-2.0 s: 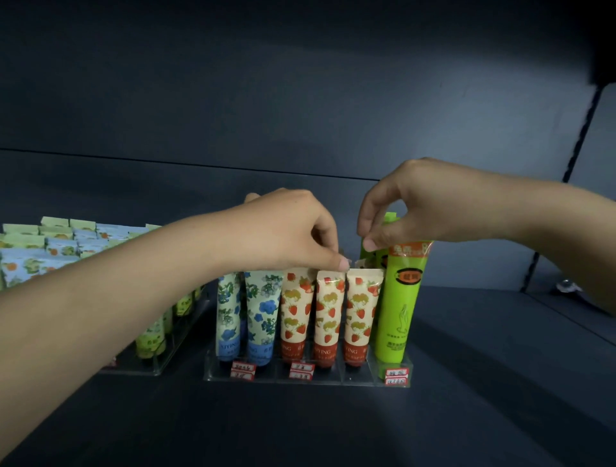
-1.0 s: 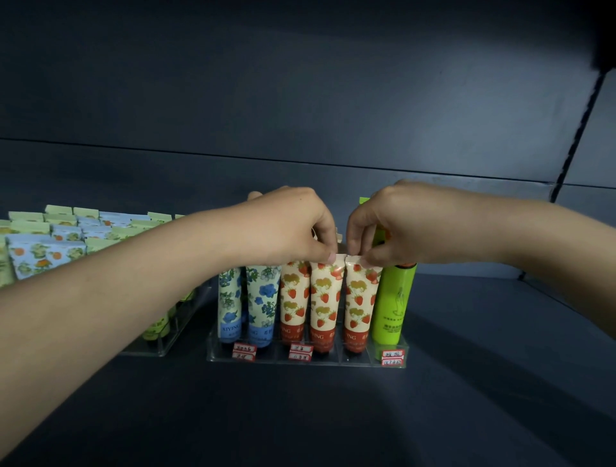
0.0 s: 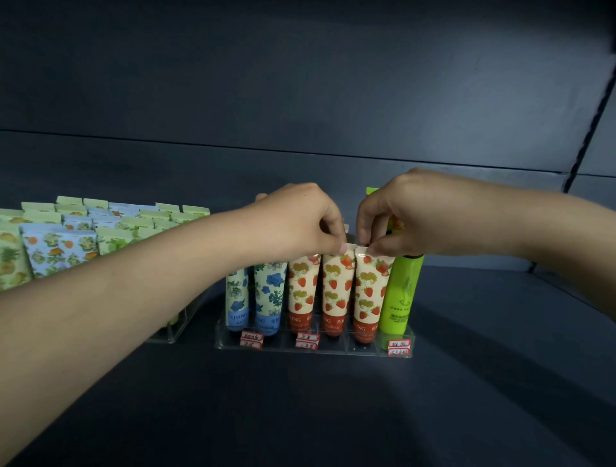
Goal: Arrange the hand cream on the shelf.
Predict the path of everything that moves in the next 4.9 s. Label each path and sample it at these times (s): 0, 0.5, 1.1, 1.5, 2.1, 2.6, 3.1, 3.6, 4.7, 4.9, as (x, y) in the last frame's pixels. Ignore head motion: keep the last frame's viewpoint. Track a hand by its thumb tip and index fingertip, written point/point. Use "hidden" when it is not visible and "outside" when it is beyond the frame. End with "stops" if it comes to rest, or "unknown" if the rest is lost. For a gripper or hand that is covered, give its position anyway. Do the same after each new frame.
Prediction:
left hand: (352, 246)/(349, 249) (348, 230)/(344, 235) (338, 220)/(337, 220) (354, 235)/(349, 232) (347, 232)/(341, 234) (340, 235)/(339, 237) (340, 233)/(340, 236) (336, 218)/(329, 226) (310, 232)/(307, 232) (311, 232)/(310, 232)
right hand: (362, 252)/(359, 250) (358, 245)/(351, 236) (355, 220)/(355, 212) (359, 239)/(357, 226) (358, 243)/(356, 238) (346, 238)/(353, 238) (344, 232)/(344, 236) (337, 222)/(338, 225) (320, 234)/(322, 235) (320, 234)/(322, 234)

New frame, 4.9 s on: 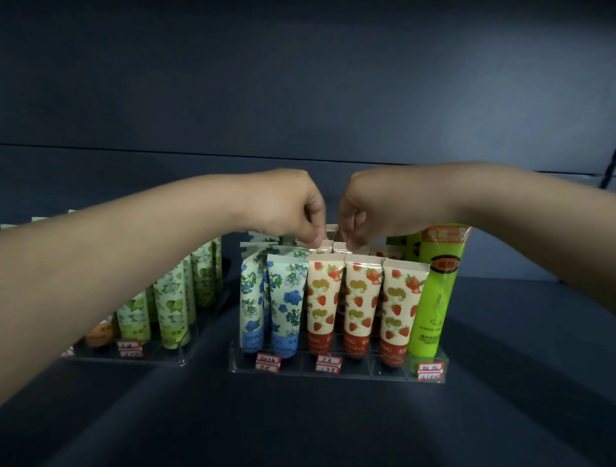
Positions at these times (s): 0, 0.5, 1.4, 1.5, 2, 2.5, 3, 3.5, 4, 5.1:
left hand: (328, 243)/(328, 243) (331, 240)/(331, 241) (304, 201)/(304, 210) (283, 186)/(271, 197) (277, 263)/(261, 258) (247, 258)/(254, 257) (244, 252)/(258, 249) (247, 240)/(256, 237) (278, 194)/(283, 192) (273, 226)/(268, 228)
right hand: (339, 245)/(341, 245) (342, 247)/(340, 244) (331, 224)/(335, 224) (313, 214)/(319, 215) (271, 276)/(271, 258) (270, 268)/(268, 261) (268, 267)/(270, 258) (274, 232)/(280, 237) (322, 191)/(325, 189) (292, 227)/(294, 226)

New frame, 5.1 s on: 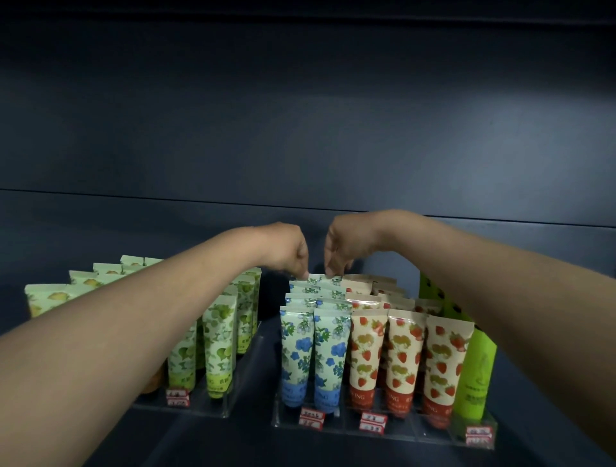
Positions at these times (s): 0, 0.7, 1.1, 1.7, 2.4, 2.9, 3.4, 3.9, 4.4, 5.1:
left hand: (309, 275)/(303, 276) (322, 262)/(316, 263) (366, 269)/(361, 268) (369, 280)/(368, 279) (364, 280)/(360, 280) (358, 281)/(355, 283) (358, 280)/(356, 283) (359, 280)/(357, 285) (356, 279)/(354, 283) (356, 279)/(354, 278)
right hand: (327, 276)/(328, 275) (335, 264)/(338, 263) (376, 269)/(373, 263) (378, 285)/(372, 280) (381, 283)/(380, 282) (374, 285)/(381, 282) (375, 285)/(379, 283) (371, 286)/(385, 283) (381, 286)/(378, 284) (378, 288)/(378, 282)

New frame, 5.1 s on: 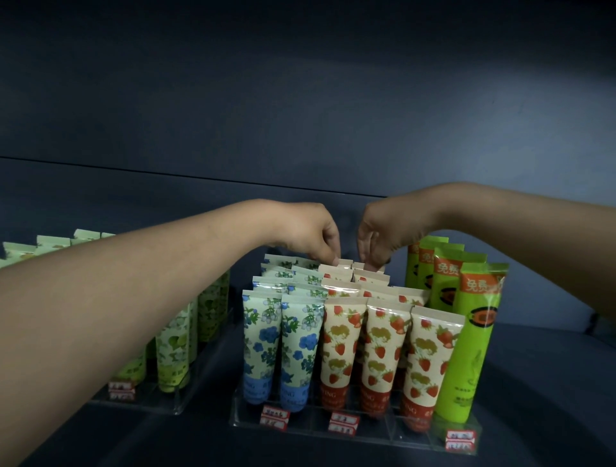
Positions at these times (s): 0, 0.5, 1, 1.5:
left hand: (339, 264)/(338, 264) (340, 249)/(342, 248) (353, 270)/(350, 270) (350, 274)/(349, 273)
right hand: (363, 275)/(363, 268) (363, 261)/(363, 257) (367, 274)/(368, 271) (364, 283)/(362, 278)

